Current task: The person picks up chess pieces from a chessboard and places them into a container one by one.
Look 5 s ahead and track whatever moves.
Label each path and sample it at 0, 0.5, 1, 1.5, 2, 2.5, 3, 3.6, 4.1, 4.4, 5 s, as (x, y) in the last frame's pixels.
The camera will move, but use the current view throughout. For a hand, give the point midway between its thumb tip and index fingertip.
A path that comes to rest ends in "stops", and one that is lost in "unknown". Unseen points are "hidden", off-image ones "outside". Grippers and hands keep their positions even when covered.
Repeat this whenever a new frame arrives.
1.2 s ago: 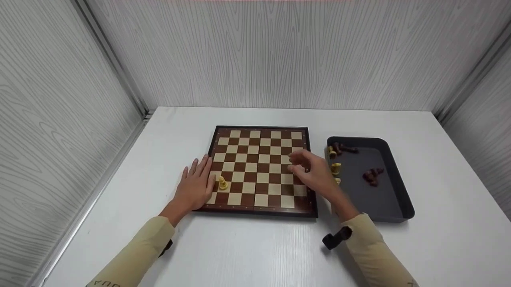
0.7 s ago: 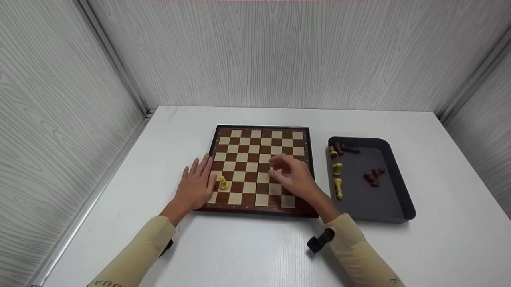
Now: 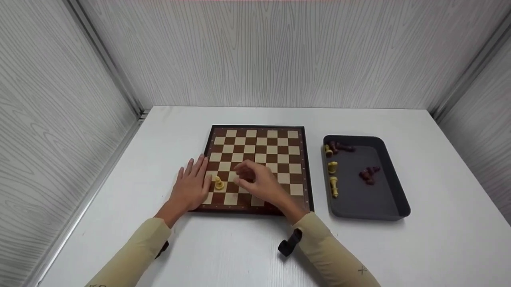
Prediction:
cream chess knight: (218, 183) (218, 183) (218, 184) (219, 178) (230, 178) (252, 175) (273, 173) (300, 168) (324, 164) (333, 162) (349, 159)
right hand: (232, 172) (216, 177) (213, 177) (215, 174) (226, 172) (247, 169) (268, 166) (296, 162) (321, 159) (330, 156) (347, 152)

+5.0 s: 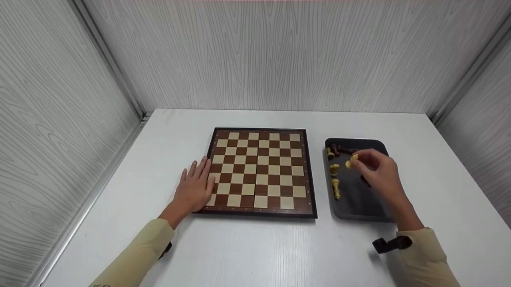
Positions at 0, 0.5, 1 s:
cream chess knight: (351, 161) (356, 163) (349, 176)

